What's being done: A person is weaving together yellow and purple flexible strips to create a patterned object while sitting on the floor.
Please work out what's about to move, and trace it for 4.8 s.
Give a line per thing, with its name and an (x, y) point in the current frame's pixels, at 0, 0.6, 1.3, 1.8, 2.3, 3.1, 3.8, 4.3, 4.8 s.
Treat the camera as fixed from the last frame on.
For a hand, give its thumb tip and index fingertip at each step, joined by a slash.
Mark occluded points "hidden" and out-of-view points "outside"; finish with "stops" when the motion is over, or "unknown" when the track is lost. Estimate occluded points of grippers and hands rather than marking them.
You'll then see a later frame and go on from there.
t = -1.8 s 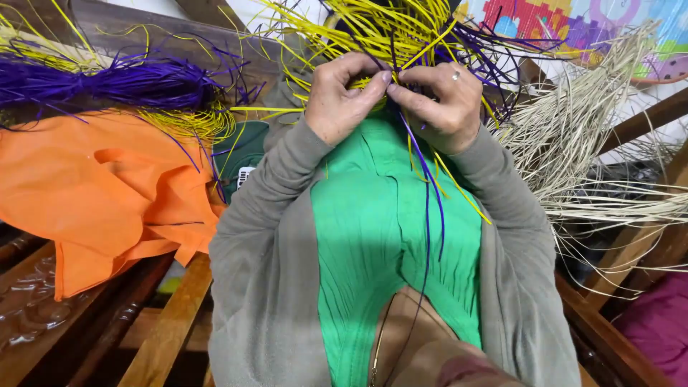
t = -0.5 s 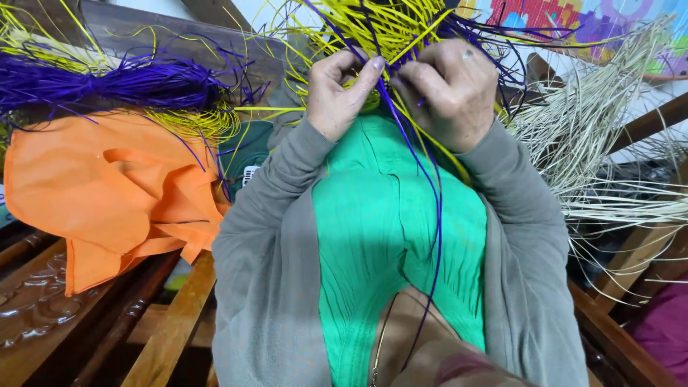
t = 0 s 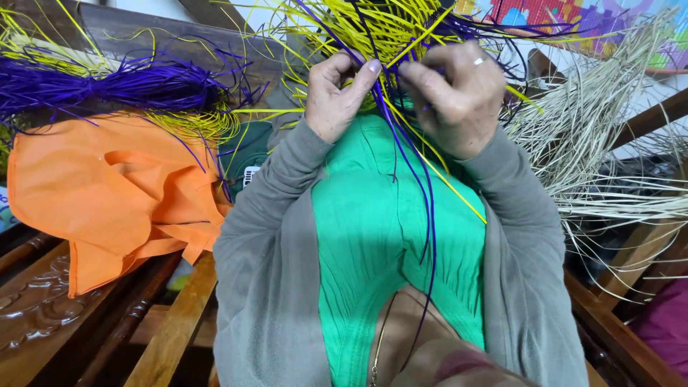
yellow and purple woven piece: (389, 54) (388, 55) (391, 56) (399, 63) (396, 64) (398, 62) (399, 61) (403, 59) (416, 43)
left hand: (373, 69)/(370, 78) (374, 73)/(373, 80) (380, 75)/(380, 66) (383, 85)/(384, 80) (384, 88)/(387, 79) (375, 80)/(367, 87) (377, 110)/(359, 97) (385, 107)/(385, 102) (343, 118)/(346, 112)
right hand: (406, 72)/(407, 64) (387, 88)/(405, 83) (382, 99)/(389, 91) (415, 63)/(418, 55) (427, 66)/(432, 59) (448, 79)/(465, 30) (418, 98)/(398, 42) (395, 115)/(387, 67) (522, 24)/(523, 19)

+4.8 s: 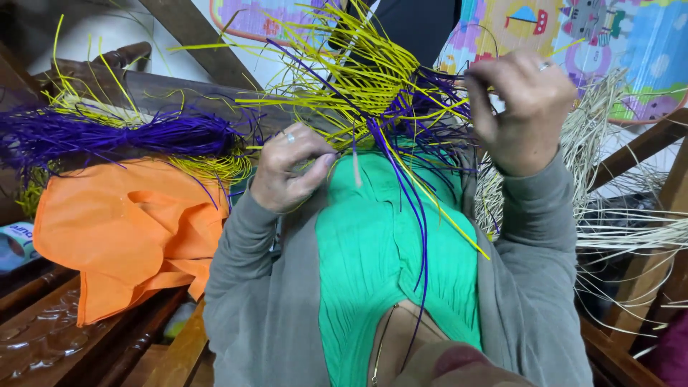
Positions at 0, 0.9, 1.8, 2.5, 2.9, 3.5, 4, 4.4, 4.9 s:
yellow and purple woven piece: (385, 95) (377, 108) (359, 99) (357, 103) (365, 101) (370, 99) (368, 100) (367, 104) (364, 102)
left hand: (329, 161)/(331, 156) (294, 162)/(294, 160) (269, 152)/(265, 150) (245, 143)/(241, 143) (319, 122)/(317, 112) (342, 115)/(343, 113) (334, 114)/(338, 110) (300, 142)/(300, 137) (250, 131)/(245, 125)
right hand: (472, 74)/(471, 70) (628, 21)/(650, 12) (385, 101)/(377, 95) (384, 106)/(388, 103) (383, 107)/(385, 102) (386, 111)/(390, 107) (376, 117)/(383, 114) (377, 111)/(386, 111) (378, 107)/(387, 108)

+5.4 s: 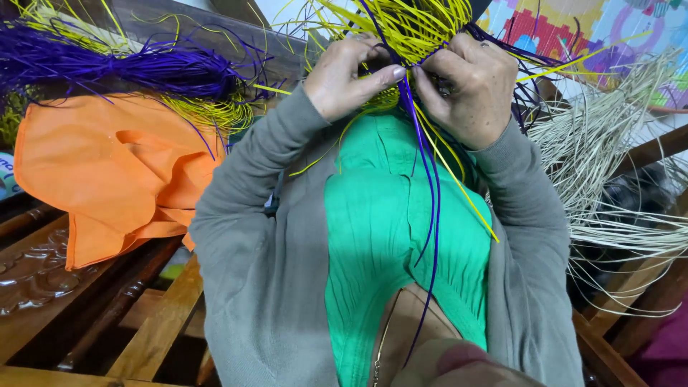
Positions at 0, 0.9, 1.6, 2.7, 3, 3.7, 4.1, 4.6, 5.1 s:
left hand: (396, 75)/(389, 71) (410, 82)/(409, 72) (409, 86)/(412, 76) (406, 74)/(411, 70) (405, 76)/(408, 73) (406, 77)/(403, 72) (398, 74)/(412, 64) (392, 77)/(405, 61) (393, 75)/(398, 77)
right hand: (418, 68)/(429, 68) (418, 73)/(426, 63) (420, 77)/(425, 66) (427, 74)/(426, 67) (428, 83)/(422, 65) (432, 69)/(438, 59) (411, 105)/(410, 98) (414, 104)/(414, 95) (388, 91)/(383, 82)

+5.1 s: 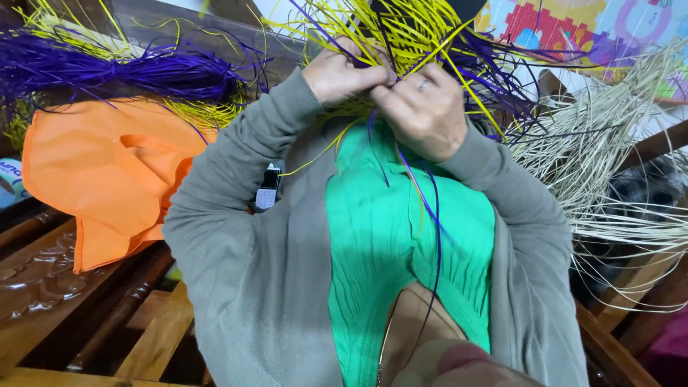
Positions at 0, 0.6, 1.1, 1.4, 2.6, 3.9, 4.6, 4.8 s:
yellow and purple woven piece: (409, 56) (415, 53) (424, 52) (426, 49) (426, 62) stops
left hand: (384, 77)/(390, 79) (397, 65)/(395, 50) (398, 61)/(383, 78) (404, 73)/(394, 69) (398, 89)/(401, 81) (408, 75)/(409, 72) (402, 80)/(404, 77) (401, 79)/(400, 79)
right hand: (380, 93)/(374, 84) (450, 116)/(437, 106) (394, 106)/(400, 102) (417, 91)/(420, 77) (424, 90)/(418, 80) (423, 84)/(427, 79) (419, 99)/(425, 92) (423, 97)/(429, 93)

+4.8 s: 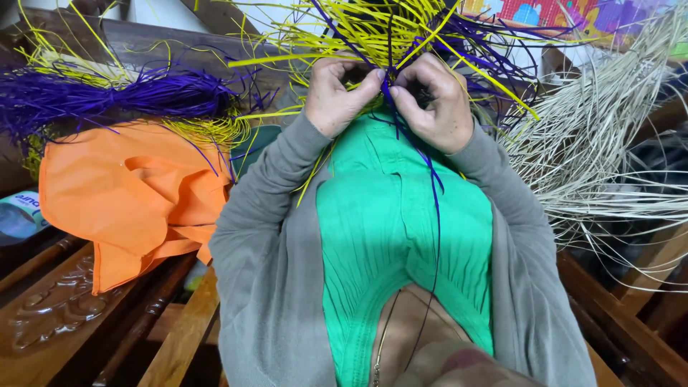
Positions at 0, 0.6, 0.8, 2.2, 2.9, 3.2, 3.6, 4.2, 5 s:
right hand: (399, 92)/(404, 88) (403, 113)/(398, 101) (409, 90)/(395, 77) (402, 81)/(387, 57) (391, 77)/(390, 64) (398, 88)/(400, 85) (390, 92)/(395, 71) (397, 78)/(394, 61) (390, 70)/(386, 50)

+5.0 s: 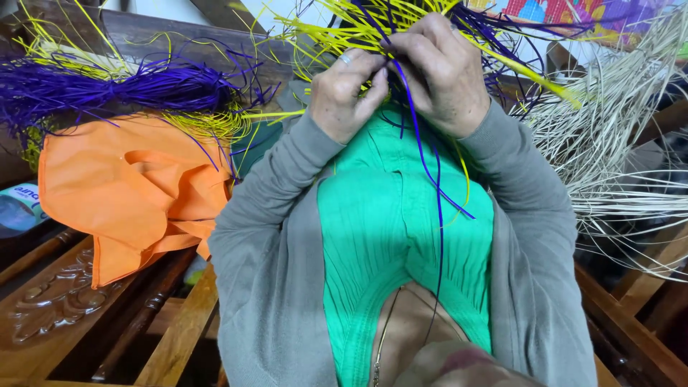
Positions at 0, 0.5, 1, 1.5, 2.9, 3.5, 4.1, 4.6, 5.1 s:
left hand: (381, 75)/(384, 60) (379, 69)/(383, 63) (387, 77)/(387, 70) (389, 71)/(381, 63) (381, 70)/(379, 62) (367, 83)/(366, 80) (360, 87)/(355, 71) (360, 89)/(360, 80) (357, 74)/(360, 66)
right hand: (396, 61)/(392, 40) (396, 77)/(390, 69) (413, 44)/(413, 30) (397, 101)/(397, 77) (402, 87)/(412, 82) (365, 140)/(348, 108) (339, 157)/(330, 148) (384, 87)/(374, 70) (380, 89)/(376, 77)

